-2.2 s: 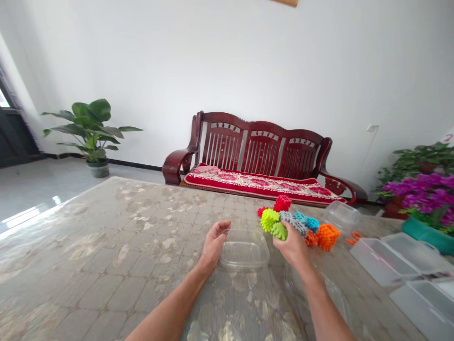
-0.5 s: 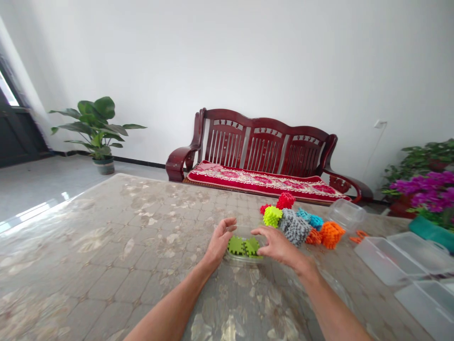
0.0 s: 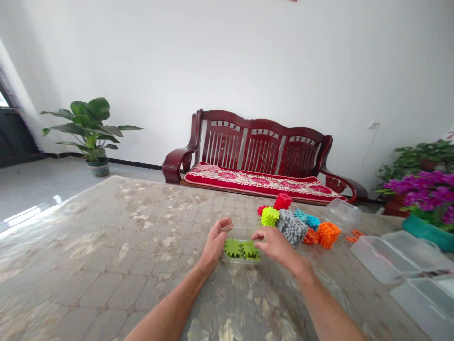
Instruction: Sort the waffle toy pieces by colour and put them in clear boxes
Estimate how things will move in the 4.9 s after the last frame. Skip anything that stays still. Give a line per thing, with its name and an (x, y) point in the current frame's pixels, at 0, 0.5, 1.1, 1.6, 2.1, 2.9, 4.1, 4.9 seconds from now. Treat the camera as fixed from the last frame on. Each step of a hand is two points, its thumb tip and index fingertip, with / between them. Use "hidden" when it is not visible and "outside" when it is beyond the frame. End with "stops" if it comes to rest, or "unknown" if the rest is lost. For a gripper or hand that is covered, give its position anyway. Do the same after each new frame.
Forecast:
lime green solid waffle piece: hidden (270, 213) (269, 215) (253, 248) (254, 249) (254, 249) (254, 249) hidden
lime green waffle frame piece: hidden hidden hidden hidden (269, 214) (265, 217) (247, 248) hidden
lime green waffle frame piece: hidden hidden hidden hidden hidden hidden (269, 216) (245, 234)
right hand: (259, 242)/(252, 240) (273, 218)/(272, 204) (269, 225)/(263, 208) (262, 251)/(252, 235) (277, 217)/(273, 206) (265, 226)/(259, 211) (271, 220)/(268, 206) (245, 244)/(239, 226)

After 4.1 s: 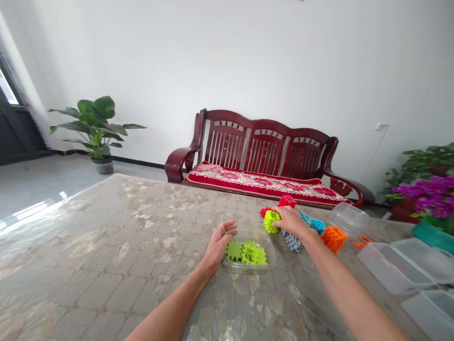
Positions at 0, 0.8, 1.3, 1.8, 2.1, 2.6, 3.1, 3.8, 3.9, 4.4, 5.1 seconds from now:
lime green waffle frame piece: (272, 218) (247, 236) (235, 251) (235, 252) (235, 252) (235, 252) (235, 252) (235, 252) (235, 252) (235, 252) hidden
lime green waffle frame piece: hidden hidden hidden (271, 219) (271, 218) (261, 235) (255, 253) (254, 252) (254, 252) (254, 252) hidden
lime green waffle frame piece: hidden hidden hidden hidden hidden hidden hidden (271, 218) (271, 218) (263, 226) (246, 248)
right hand: (275, 223)/(271, 208) (248, 247)/(241, 228) (240, 248)/(233, 244) (274, 223)/(270, 208) (273, 224)/(268, 209) (260, 248)/(251, 228) (264, 256)/(255, 247) (273, 224)/(268, 209) (274, 224)/(268, 210) (261, 237)/(255, 219) (251, 250)/(248, 249)

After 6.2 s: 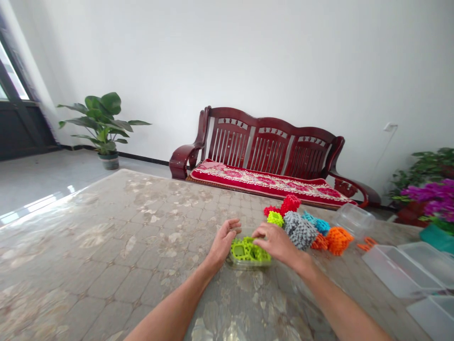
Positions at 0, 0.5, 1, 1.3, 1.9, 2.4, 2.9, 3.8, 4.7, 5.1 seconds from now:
lime green waffle frame piece: hidden (275, 218) (269, 213) (245, 240) (241, 245) (241, 247) (241, 247) (241, 247) hidden hidden
lime green waffle frame piece: hidden hidden hidden hidden hidden (273, 218) (272, 216) (260, 247) stops
right hand: (257, 237)/(254, 238) (277, 221)/(272, 209) (267, 222)/(263, 210) (247, 249)/(240, 233) (246, 234)/(243, 231) (275, 222)/(270, 210) (271, 222)/(267, 207) (265, 250)/(257, 241) (276, 225)/(272, 215) (276, 226)/(272, 217)

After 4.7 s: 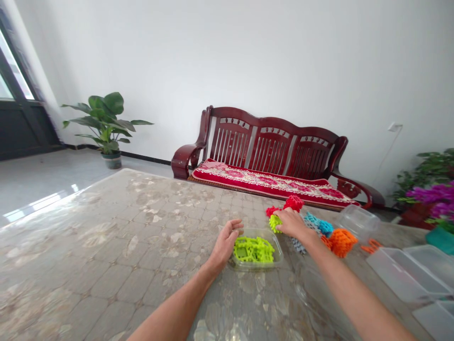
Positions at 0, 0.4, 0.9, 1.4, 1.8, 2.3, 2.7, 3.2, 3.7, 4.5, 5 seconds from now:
lime green waffle frame piece: (275, 222) (275, 222) (272, 221) (262, 250) (263, 252) (263, 252) (263, 252) (263, 252) hidden hidden hidden
lime green solid waffle piece: hidden hidden hidden hidden hidden (275, 223) (274, 224) (258, 229) (244, 250) stops
right hand: (279, 226)/(274, 216) (278, 227)/(274, 217) (270, 231)/(267, 216) (261, 253)/(252, 243) (267, 236)/(258, 229) (281, 227)/(274, 221) (280, 228)/(274, 221) (260, 238)/(256, 224) (248, 252)/(242, 248) (280, 229)/(273, 222) (279, 230)/(272, 221)

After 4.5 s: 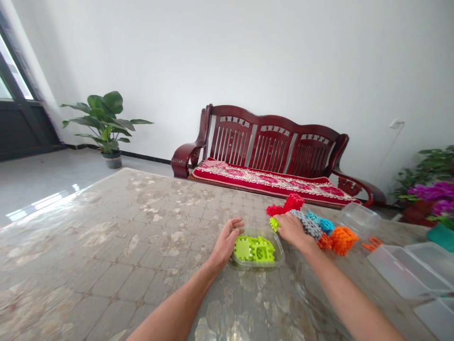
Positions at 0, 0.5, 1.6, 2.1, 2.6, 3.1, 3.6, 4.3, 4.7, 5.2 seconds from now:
lime green solid waffle piece: (275, 224) (274, 223) (250, 236) (247, 239) (248, 241) (248, 241) (248, 241) (248, 241) (248, 241) hidden
lime green waffle piece: hidden hidden hidden (276, 225) (275, 224) (274, 224) (273, 224) (269, 221) (269, 217) (257, 240)
right hand: (280, 228)/(274, 220) (280, 228)/(273, 220) (257, 238)/(248, 231) (254, 243)/(246, 239) (260, 228)/(255, 228) (278, 229)/(270, 220) (275, 231)/(269, 220) (269, 228)/(268, 219) (270, 227)/(265, 210) (263, 240)/(259, 239)

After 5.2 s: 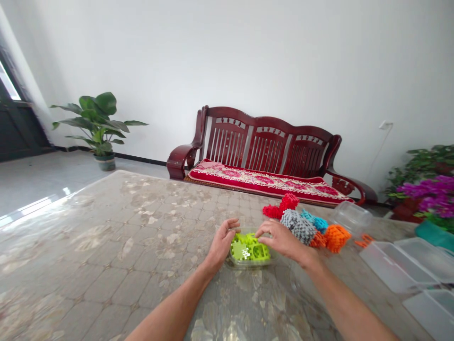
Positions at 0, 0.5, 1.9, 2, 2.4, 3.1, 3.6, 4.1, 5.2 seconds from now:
lime green solid waffle piece: (273, 228) (272, 226) (261, 248) stops
left hand: (237, 231)/(238, 222) (237, 233)/(239, 222) (238, 235)/(238, 222) (240, 234)/(238, 222) (241, 234)/(238, 222) (245, 234)/(238, 222) (247, 238)/(239, 224) (246, 238)/(240, 223) (234, 228)/(233, 220)
right hand: (260, 240)/(255, 239) (272, 224)/(266, 219) (268, 252)/(256, 242) (269, 250)/(255, 244) (264, 241)/(256, 238) (263, 233)/(265, 218) (254, 236)/(264, 222) (256, 234)/(263, 222) (314, 296)/(315, 266)

